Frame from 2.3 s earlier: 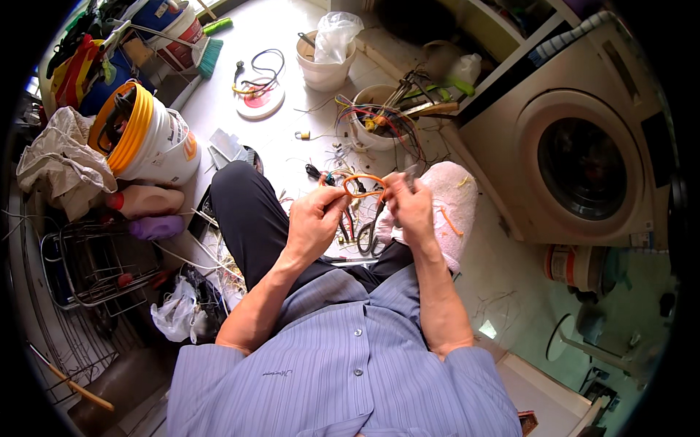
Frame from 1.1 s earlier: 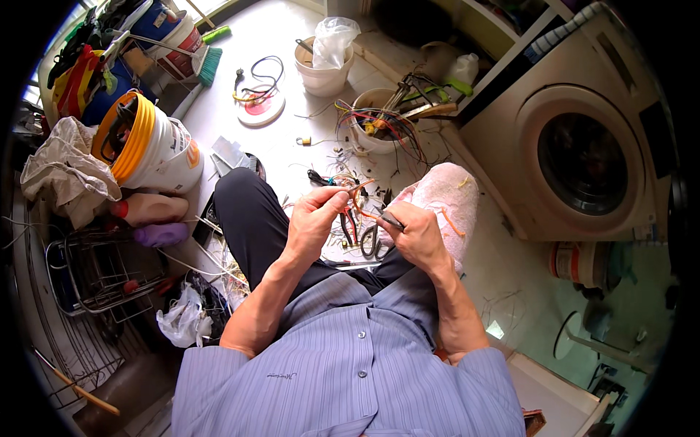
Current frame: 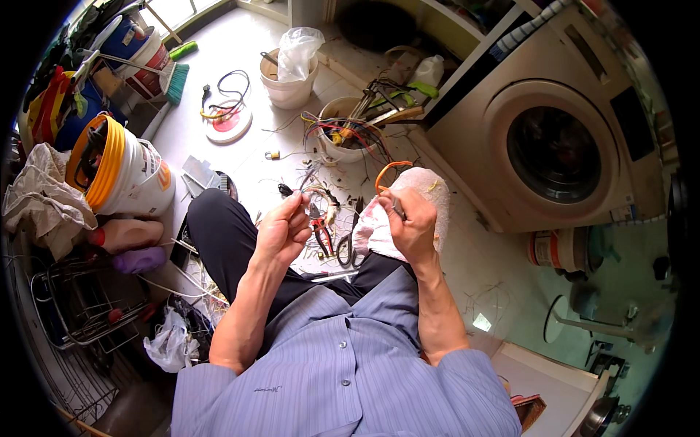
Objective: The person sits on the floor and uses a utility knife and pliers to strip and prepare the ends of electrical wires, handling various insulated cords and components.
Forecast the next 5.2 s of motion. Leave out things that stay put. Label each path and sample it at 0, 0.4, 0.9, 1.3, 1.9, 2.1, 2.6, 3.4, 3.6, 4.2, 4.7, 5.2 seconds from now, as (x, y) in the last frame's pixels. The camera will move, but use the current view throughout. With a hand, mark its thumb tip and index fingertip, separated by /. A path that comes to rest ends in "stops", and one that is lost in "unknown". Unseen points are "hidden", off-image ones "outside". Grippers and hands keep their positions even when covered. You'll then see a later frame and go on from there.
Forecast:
grey utility knife: (397, 209) (349, 251) (351, 261) (381, 245) (375, 236) (301, 240) (359, 180) (317, 228) (342, 199) (319, 233) (357, 197) (360, 200)
orange wire sleeve: (386, 170) (336, 210) (324, 235) (361, 214) (360, 200) (297, 179) hidden hidden hidden hidden hidden hidden
thin bare wire: (307, 178) (301, 175) (293, 171) (287, 168) (285, 172) (295, 175) (321, 182) hidden hidden hidden (338, 193) (343, 193)
left hand: (298, 193)/(307, 199) (331, 209)/(337, 188) (325, 206)/(330, 216) (289, 176)/(299, 188) (289, 183)/(298, 190) (304, 185)/(311, 193) (320, 195)/(326, 207) (337, 234)/(335, 241) (346, 234)/(340, 246) (335, 230)/(331, 241) (328, 204)/(332, 220) (329, 204)/(335, 215)
right hand: (385, 202)/(389, 198) (355, 246)/(350, 239) (356, 257)/(347, 251) (370, 247)/(373, 246) (368, 234)/(364, 226) (297, 237)/(286, 224) (338, 188)/(341, 186) (328, 226)/(330, 219) (340, 212)/(342, 210) (325, 230)/(327, 221) (338, 203)/(337, 205) (340, 202)/(339, 203)

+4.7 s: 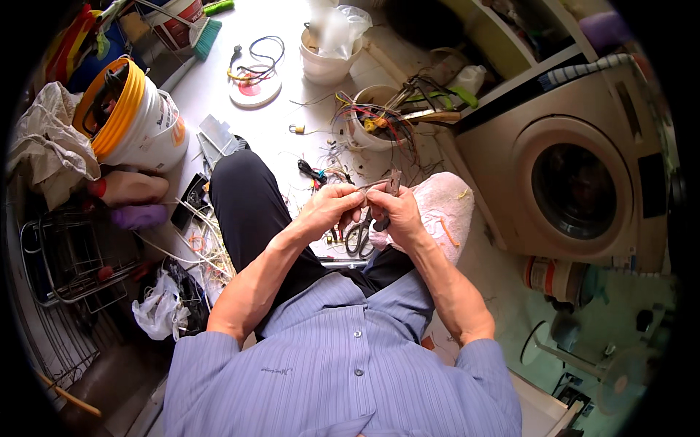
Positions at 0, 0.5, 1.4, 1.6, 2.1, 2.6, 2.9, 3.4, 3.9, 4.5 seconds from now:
grey utility knife: (390, 191) (393, 195) (387, 188) (389, 187) (353, 207) (387, 193) (428, 182) (381, 203) (398, 197) (390, 203)
thin bare wire: (373, 184) (377, 184) (373, 183) (374, 176) (372, 188) (370, 198) (386, 191) (369, 198) (367, 188) (369, 198)
left hand: (361, 193)/(361, 210) (360, 192)/(363, 204) (363, 196)/(365, 208) (357, 188)/(365, 200) (359, 204)/(359, 203) (367, 202)/(370, 208) (365, 199)/(366, 209) (363, 205)/(362, 204) (352, 193)/(352, 176) (362, 196)/(366, 198)
right hand: (370, 193)/(369, 195) (372, 192)/(371, 193) (371, 187)/(369, 190) (371, 186)/(369, 189) (366, 203)/(367, 200) (375, 191)/(375, 199) (411, 174)/(409, 170) (377, 206)/(376, 202) (382, 199)/(384, 197) (368, 208)/(369, 207)

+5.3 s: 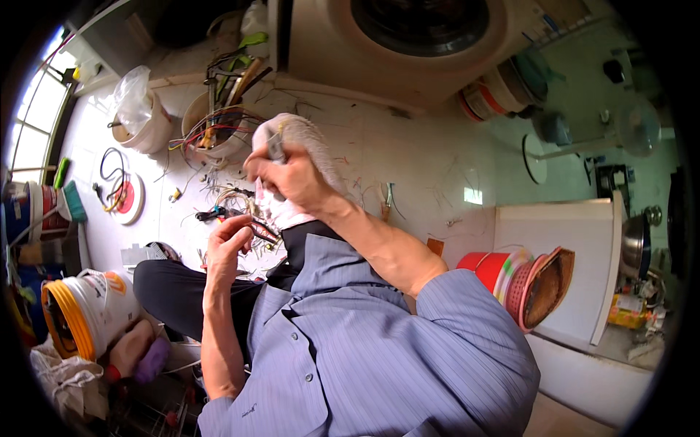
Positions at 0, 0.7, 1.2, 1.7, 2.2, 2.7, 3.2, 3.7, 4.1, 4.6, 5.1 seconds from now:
grey utility knife: (276, 149) (408, 230) (393, 216) (382, 117) (309, 128) (336, 128) (329, 124) (288, 152) (242, 215) (245, 206) (254, 187)
black-sleeved wire bundle with blue connectors: (236, 196) (236, 196) (236, 196) (236, 196) (236, 196) (235, 196) (240, 207) (204, 219) (201, 230) (200, 216) (208, 213)
left hand: (246, 229)/(251, 218) (256, 252)/(252, 250) (253, 251)/(250, 250) (210, 227)/(211, 231) (254, 227)/(255, 232) (248, 193)/(244, 208) (253, 213)/(255, 217) (217, 223)/(221, 221) (217, 238)/(221, 229) (203, 217)/(214, 210) (202, 213)/(209, 208)
right hand: (253, 167)/(251, 169) (401, 228)/(404, 229) (394, 221)/(397, 219) (369, 121)/(368, 115) (314, 125)/(301, 115) (328, 121)/(321, 117) (325, 123)/(314, 114) (284, 156)/(280, 150) (234, 229)/(237, 227) (237, 224)/(236, 219) (237, 200)/(239, 200)

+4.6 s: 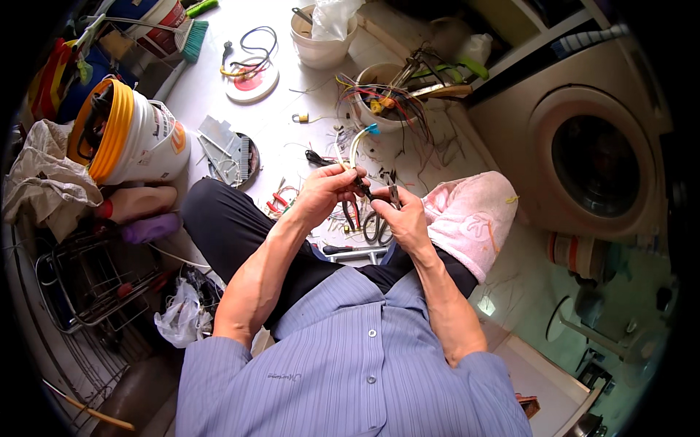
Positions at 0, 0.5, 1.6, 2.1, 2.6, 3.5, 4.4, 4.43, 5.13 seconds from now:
grey utility knife: (394, 196) (413, 188) (424, 189) (417, 188) (415, 187) (410, 186) (402, 182) (403, 182) (409, 191)
black-sleeved wire bundle with blue connectors: (357, 170) (365, 174) (368, 180) (370, 179) (372, 183) (342, 159) (378, 180) (376, 181) (383, 181)
left hand: (351, 170)/(361, 172) (351, 165)/(358, 167) (355, 175)/(365, 171) (360, 180)/(364, 179) (359, 180)/(360, 177) (329, 158)/(337, 156) (364, 180)/(366, 185) (362, 177)/(366, 183) (357, 168)/(363, 176)
right hand: (375, 203)/(374, 196) (392, 185)/(389, 185) (403, 187)/(406, 183) (403, 185)/(404, 177) (396, 199)/(399, 199) (394, 184)/(394, 190) (380, 183)/(379, 192) (380, 182)/(378, 190) (402, 173)/(396, 168)

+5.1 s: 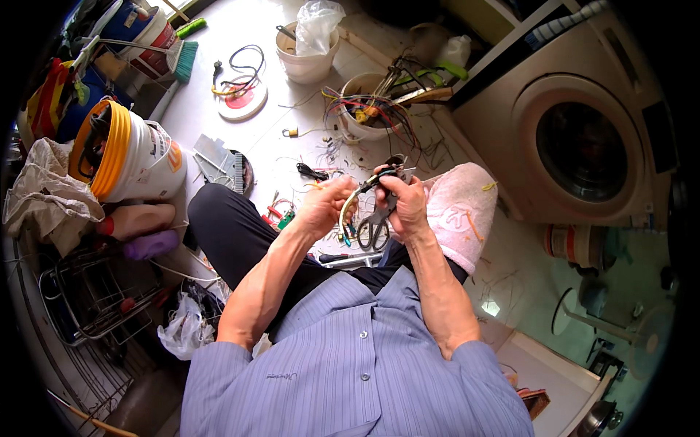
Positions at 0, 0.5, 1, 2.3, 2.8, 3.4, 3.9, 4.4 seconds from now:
left hand: (344, 175)/(350, 182) (364, 201)/(359, 190) (352, 183)/(356, 193) (348, 186)/(350, 197) (345, 182)/(348, 190) (356, 189)/(359, 184) (352, 188)/(354, 178) (353, 194)/(362, 182)
right hand: (386, 177)/(380, 172) (388, 172)/(383, 169) (386, 186)/(388, 181) (376, 174)/(378, 186) (365, 183)/(360, 185) (365, 182)/(365, 190) (368, 182)/(364, 188) (373, 183)/(366, 188)

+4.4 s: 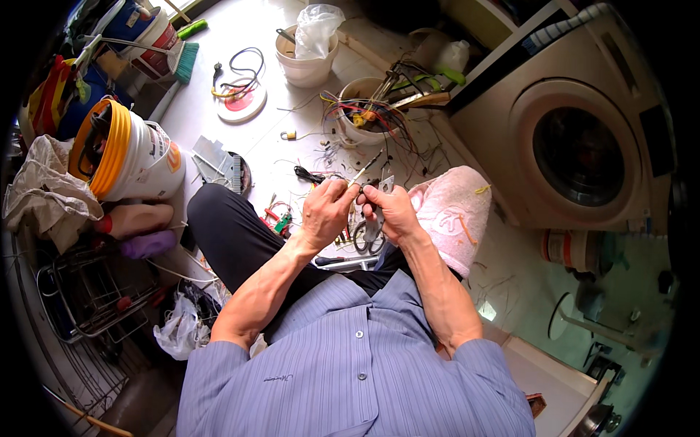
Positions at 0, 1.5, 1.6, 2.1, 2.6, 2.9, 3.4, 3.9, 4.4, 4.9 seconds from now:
grey utility knife: (385, 190) (413, 209) (415, 209) (402, 170) (381, 186) (371, 188) (371, 198) (413, 218) (412, 220) (391, 190)
left hand: (349, 198)/(358, 185) (347, 198)/(343, 201) (347, 200)/(343, 202) (340, 193)/(341, 202) (350, 197)/(352, 207) (347, 193)/(349, 207) (344, 186)/(344, 196) (348, 194)/(342, 200) stops
right hand: (368, 186)/(362, 192) (370, 200)/(371, 200) (370, 200)/(373, 201) (399, 171)/(401, 175) (357, 192)/(361, 201) (355, 191)/(357, 200) (362, 197)/(364, 199) (373, 201)/(374, 202) (372, 205)/(374, 206) (385, 188)/(385, 193)

